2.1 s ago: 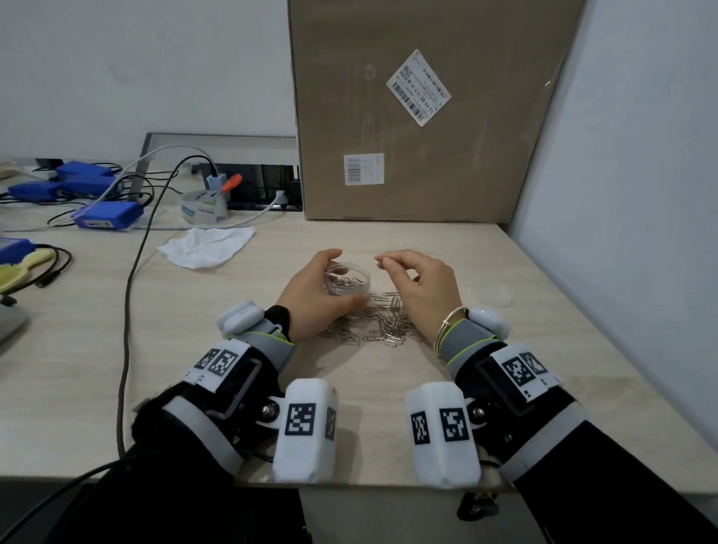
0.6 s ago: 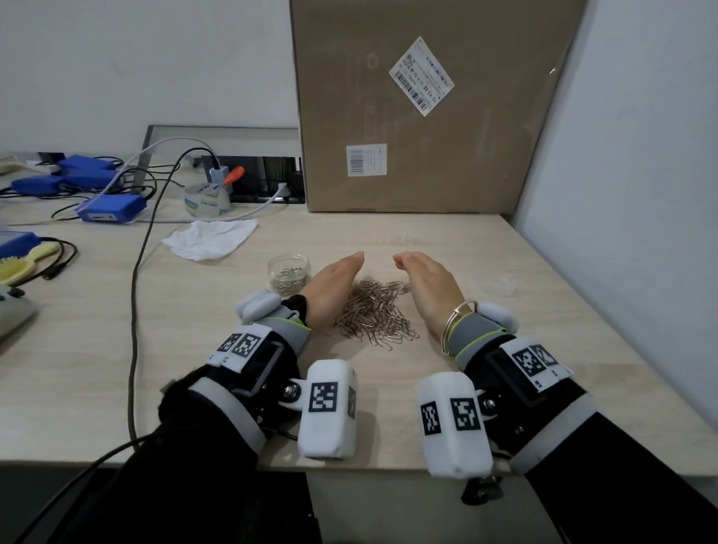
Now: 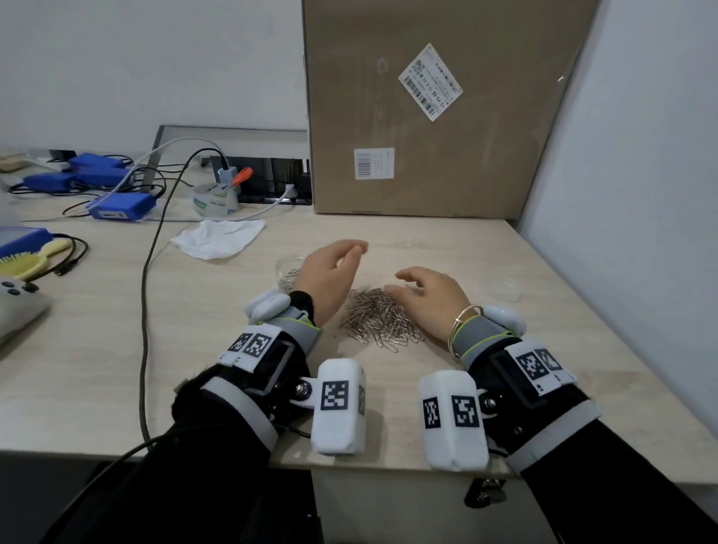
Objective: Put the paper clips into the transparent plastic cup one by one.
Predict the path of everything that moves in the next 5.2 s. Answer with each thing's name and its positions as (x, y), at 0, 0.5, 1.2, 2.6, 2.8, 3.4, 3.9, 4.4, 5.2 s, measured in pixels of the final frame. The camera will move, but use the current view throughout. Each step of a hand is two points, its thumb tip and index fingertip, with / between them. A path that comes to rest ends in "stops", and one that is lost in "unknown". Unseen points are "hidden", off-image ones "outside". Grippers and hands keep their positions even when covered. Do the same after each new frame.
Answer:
transparent plastic cup: (291, 274) (307, 267) (352, 268) (337, 262) (337, 263) (338, 264) (341, 266) (373, 280) (340, 267)
left hand: (356, 247)/(366, 242) (317, 276)/(290, 254) (377, 278)/(345, 236) (355, 269)/(315, 231) (359, 271)/(318, 234) (359, 272)/(322, 237) (365, 275)/(328, 240) (389, 301)/(368, 240) (360, 275)/(323, 236)
right hand: (384, 285)/(392, 278) (372, 301)/(379, 296) (389, 260)/(392, 261) (361, 310)/(362, 305) (367, 307)/(366, 303) (374, 300)/(371, 301) (385, 271)/(383, 274) (376, 261)/(369, 257) (375, 310)/(381, 303)

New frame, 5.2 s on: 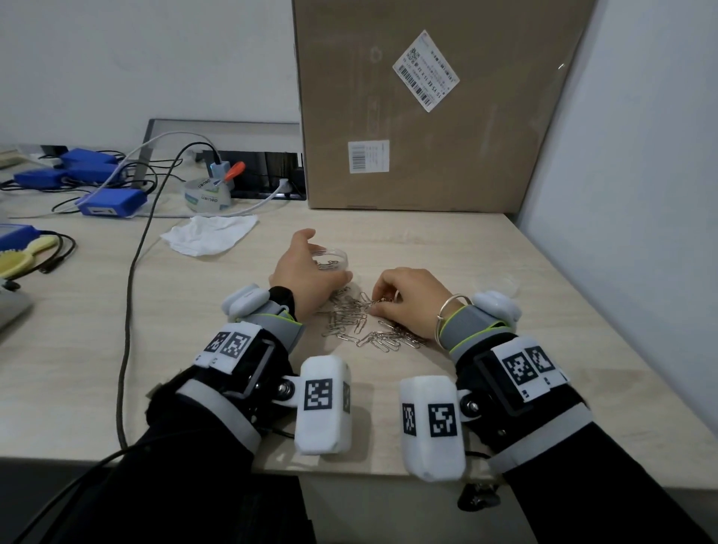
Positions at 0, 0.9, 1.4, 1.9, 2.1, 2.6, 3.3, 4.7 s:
transparent plastic cup: (330, 262) (366, 280) (349, 271) (351, 272) (348, 271) (369, 283) (293, 267) (278, 272)
pile of metal paper clips: (361, 320) (361, 320) (361, 320) (361, 320) (361, 320) (361, 320) (361, 320) (379, 303)
left hand: (351, 271)/(314, 231) (386, 297)/(362, 235) (371, 283)/(342, 234) (372, 287)/(344, 235) (371, 286)/(342, 236) (389, 305)/(373, 239) (316, 266)/(283, 229) (364, 289)/(381, 327)
right hand: (367, 308)/(374, 300) (368, 255)/(368, 254) (386, 332)/(394, 297) (389, 301)/(386, 296) (392, 283)/(393, 280) (374, 272)/(370, 262) (423, 267)/(409, 274) (397, 267)/(385, 323)

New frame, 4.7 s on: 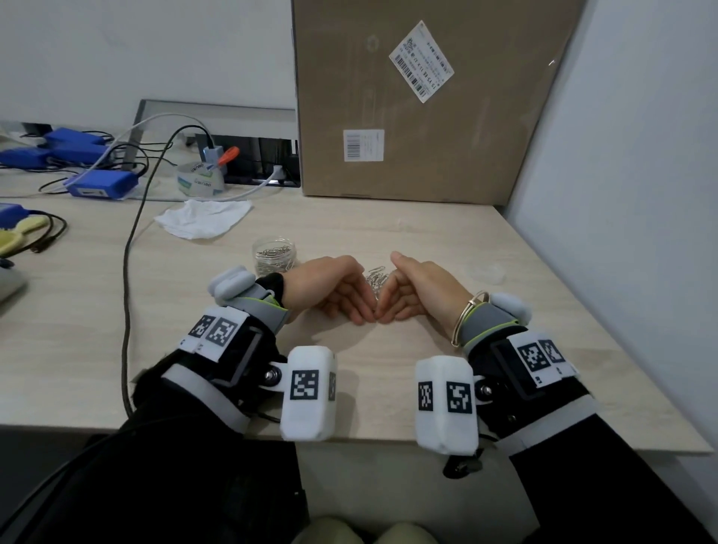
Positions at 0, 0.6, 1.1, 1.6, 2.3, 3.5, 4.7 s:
transparent plastic cup: (274, 257) (274, 257) (287, 249) (312, 247) (357, 264) (320, 243) (314, 235)
pile of metal paper clips: (376, 283) (367, 282) (349, 282) (349, 282) (349, 282) (349, 282) (342, 281)
left hand: (360, 272)/(375, 309) (303, 243)/(265, 209) (302, 259)/(261, 244) (329, 254)/(291, 237) (386, 283)/(370, 248) (341, 251)/(308, 230) (337, 243)/(302, 221)
right hand: (391, 251)/(379, 304) (360, 299)/(373, 259) (368, 278)/(368, 270) (373, 271)/(367, 266) (355, 247)/(351, 238) (358, 274)/(359, 272) (323, 290)/(329, 271)

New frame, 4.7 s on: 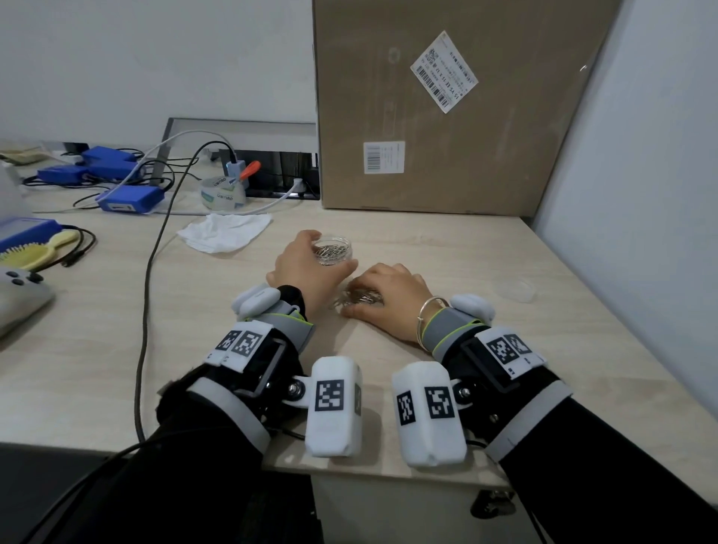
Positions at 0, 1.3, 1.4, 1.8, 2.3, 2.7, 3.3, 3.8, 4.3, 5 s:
transparent plastic cup: (332, 251) (372, 277) (365, 273) (304, 266) (296, 273) (296, 273) (296, 273) (309, 269) (361, 272) (368, 270)
pile of metal paper clips: (361, 297) (401, 312) (401, 312) (401, 312) (394, 307) (386, 312) stops
left hand: (356, 258)/(320, 235) (403, 298)/(385, 257) (393, 290)/(370, 247) (322, 272)/(285, 243) (398, 254)/(400, 277) (365, 236)/(374, 228) (326, 271)/(271, 247) (326, 278)/(286, 257) (388, 287)/(355, 251) (389, 283)/(362, 243)
right hand: (341, 307)/(347, 286) (376, 246)/(373, 250) (388, 232)/(381, 244) (443, 245)/(426, 271) (400, 250)/(378, 263) (396, 260)/(390, 268) (375, 331)/(378, 294) (377, 304)/(384, 296) (397, 248)/(398, 246) (391, 240)/(387, 243)

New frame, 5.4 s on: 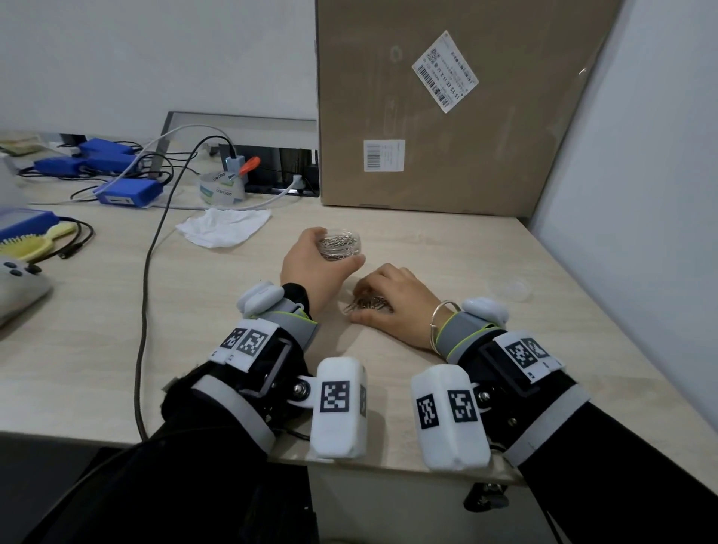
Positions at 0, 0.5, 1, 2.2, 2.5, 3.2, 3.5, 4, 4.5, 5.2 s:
transparent plastic cup: (339, 246) (340, 252) (343, 259) (391, 283) (386, 274) (319, 264) (314, 265) (305, 266) stops
pile of metal paper clips: (368, 302) (385, 310) (402, 317) (402, 317) (402, 317) (402, 317) (402, 317) (401, 316) (383, 311) (383, 311)
left hand: (362, 253)/(325, 228) (361, 258)/(326, 236) (362, 266)/(329, 243) (411, 305)/(405, 275) (407, 294)/(402, 264) (335, 272)/(303, 241) (354, 252)/(347, 273) (371, 276)/(368, 291) (364, 263)/(364, 275) (365, 255)/(388, 256)
right hand: (349, 315)/(355, 291) (354, 299)/(361, 293) (383, 247)/(392, 263) (393, 228)/(386, 255) (390, 229)/(376, 256) (448, 230)/(429, 276) (432, 242)/(424, 293) (413, 245)/(410, 298) (417, 241)/(414, 293) (393, 252)/(396, 278)

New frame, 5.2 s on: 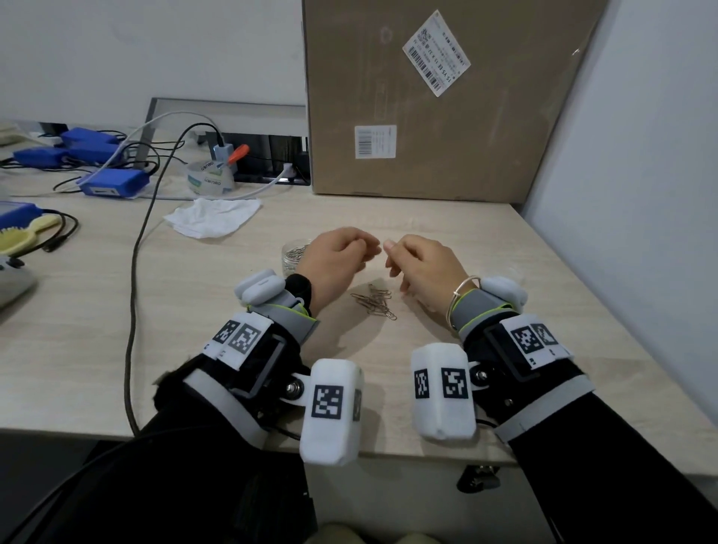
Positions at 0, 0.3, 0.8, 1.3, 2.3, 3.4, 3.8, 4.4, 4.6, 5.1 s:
transparent plastic cup: (294, 256) (301, 255) (313, 253) (321, 253) (374, 265) (338, 242) (323, 248) (330, 254) (334, 255) (358, 265)
pile of metal paper clips: (375, 302) (375, 302) (358, 294) hidden hidden hidden hidden hidden hidden hidden
left hand: (356, 243)/(379, 244) (328, 234)/(313, 212) (330, 264)/(286, 228) (334, 262)/(299, 234) (406, 289)/(379, 223) (367, 258)/(324, 212) (346, 257)/(304, 218) (352, 262)/(312, 222) (356, 266)/(317, 224) (379, 288)/(358, 232)
right hand: (385, 240)/(388, 265) (365, 312)/(370, 276) (362, 292)/(366, 285) (366, 284)/(367, 281) (366, 239)/(365, 241) (391, 243)/(389, 247) (377, 291)/(377, 280) (383, 274)/(376, 276) (382, 264)/(377, 265) (363, 248)/(353, 243)

